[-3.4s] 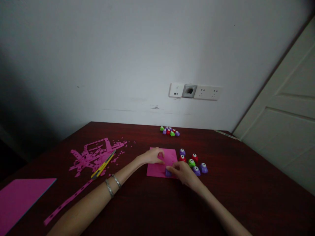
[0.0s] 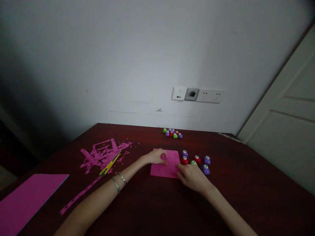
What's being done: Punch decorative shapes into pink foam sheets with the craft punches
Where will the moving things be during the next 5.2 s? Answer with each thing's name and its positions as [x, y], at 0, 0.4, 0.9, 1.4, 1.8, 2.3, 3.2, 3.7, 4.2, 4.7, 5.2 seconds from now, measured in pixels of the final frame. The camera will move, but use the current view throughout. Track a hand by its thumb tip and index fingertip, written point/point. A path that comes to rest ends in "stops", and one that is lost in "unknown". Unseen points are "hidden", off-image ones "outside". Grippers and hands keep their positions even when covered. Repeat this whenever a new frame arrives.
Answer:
purple craft punch: [167, 134] [167, 134] [167, 134] [167, 134] [168, 134] [167, 133] [167, 143] [170, 150] [171, 150] [172, 150] [174, 154]
left hand: [167, 165]/[166, 159] [167, 166]/[167, 159] [161, 148]/[161, 148] [166, 134]/[163, 133] [169, 135]/[164, 134] [168, 134]/[165, 134] [167, 147]/[165, 146] [171, 154]/[168, 153] [171, 154]/[169, 152] [167, 152]/[170, 155] [160, 151]/[163, 154]
right hand: [179, 170]/[181, 173] [180, 172]/[180, 174] [180, 171]/[179, 172] [180, 172]/[179, 172] [180, 172]/[178, 171] [180, 172]/[179, 171] [180, 172]/[178, 171] [176, 161]/[173, 155] [173, 154]/[171, 149] [169, 153]/[169, 149] [173, 159]/[173, 154]

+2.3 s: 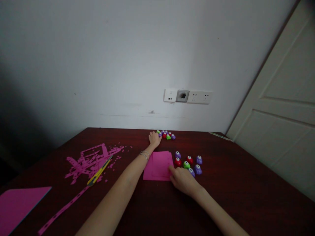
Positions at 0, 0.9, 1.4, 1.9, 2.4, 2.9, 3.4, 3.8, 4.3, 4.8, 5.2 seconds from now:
purple craft punch: [160, 135] [158, 146] [162, 153] [162, 153] [163, 153] [165, 157] [164, 170] [165, 173] [166, 174] [168, 175] [169, 173]
left hand: [161, 136]/[158, 136] [160, 149]/[158, 148] [163, 156]/[161, 156] [163, 156]/[161, 155] [160, 155]/[162, 158] [153, 154]/[155, 157] [155, 163]/[153, 156] [156, 164]/[154, 154] [153, 160]/[153, 155] [152, 153]/[151, 154] [152, 151]/[151, 152]
right hand: [173, 175]/[172, 174] [173, 174]/[171, 173] [169, 163]/[166, 158] [165, 157]/[163, 151] [161, 156]/[161, 152] [165, 161]/[166, 156] [167, 174]/[169, 172] [168, 179]/[168, 178] [168, 179]/[170, 179] [170, 179]/[172, 180] [170, 177]/[174, 179]

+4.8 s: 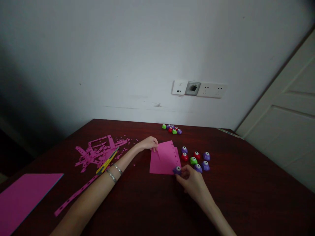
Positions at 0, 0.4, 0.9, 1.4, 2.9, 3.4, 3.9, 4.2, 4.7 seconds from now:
purple craft punch: [178, 170] [178, 169] [178, 168] [178, 168] [173, 169] [172, 170] stops
left hand: [158, 146]/[158, 147] [158, 145]/[158, 145] [158, 146]/[159, 146] [158, 146]/[159, 146] [161, 148]/[162, 149] [166, 167]/[171, 158] [163, 172]/[167, 154] stops

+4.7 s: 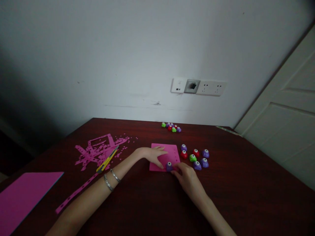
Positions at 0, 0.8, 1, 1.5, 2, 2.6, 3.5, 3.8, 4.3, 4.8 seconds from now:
purple craft punch: [169, 167] [169, 168] [170, 168] [170, 169] [169, 167] [170, 166] [169, 166] [170, 168] [210, 153] [212, 163]
left hand: [163, 169]/[168, 152] [173, 165]/[163, 168] [174, 166]/[163, 168] unknown
right hand: [174, 171]/[174, 172] [171, 159]/[180, 171] [169, 159]/[179, 170] [167, 159]/[178, 170] [167, 161]/[178, 169] [170, 161]/[177, 169] [169, 166]/[172, 170] [169, 169]/[173, 173] [206, 153]/[211, 160] [209, 162]/[215, 171]

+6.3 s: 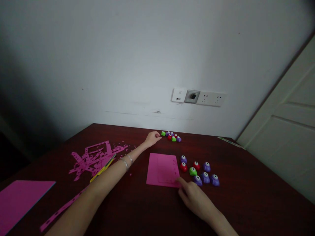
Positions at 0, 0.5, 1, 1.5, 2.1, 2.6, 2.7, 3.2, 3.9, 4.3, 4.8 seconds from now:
green craft punch: [163, 134] [163, 133] [163, 133] [162, 130] [168, 161] [173, 165] [172, 165] [174, 174] [170, 180] stops
small pink punched sheet: [168, 170] [168, 170] [168, 170] [168, 170] [168, 170] [168, 170] [168, 170] [167, 169] [168, 168] [168, 167] [169, 163]
right hand: [181, 188]/[176, 186] [182, 190]/[179, 192] [182, 190]/[180, 195] [181, 183]/[175, 181] [173, 163]/[174, 163] [170, 165]/[176, 171] [170, 165]/[175, 171] [173, 174]/[177, 181] [171, 184]/[173, 191] [172, 184]/[173, 190] [173, 182]/[175, 190]

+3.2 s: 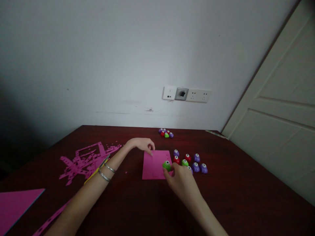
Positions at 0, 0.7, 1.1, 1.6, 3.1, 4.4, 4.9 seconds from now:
green craft punch: [167, 166] [164, 172] [165, 172] [166, 171] [167, 170] [163, 171] [159, 171]
small pink punched sheet: [161, 163] [162, 163] [162, 162] [163, 158] [162, 156] [163, 160] [161, 163]
left hand: [153, 156]/[155, 152] [154, 163]/[154, 152] [153, 163]/[154, 153] [155, 153]/[153, 152] [153, 151]/[153, 151] [154, 153]/[154, 153] [153, 155]/[153, 154]
right hand: [166, 167]/[170, 173] [165, 176]/[167, 182] [166, 176]/[168, 182] [167, 174]/[169, 181] [168, 173]/[171, 178] [165, 174]/[167, 178] [160, 174]/[163, 177]

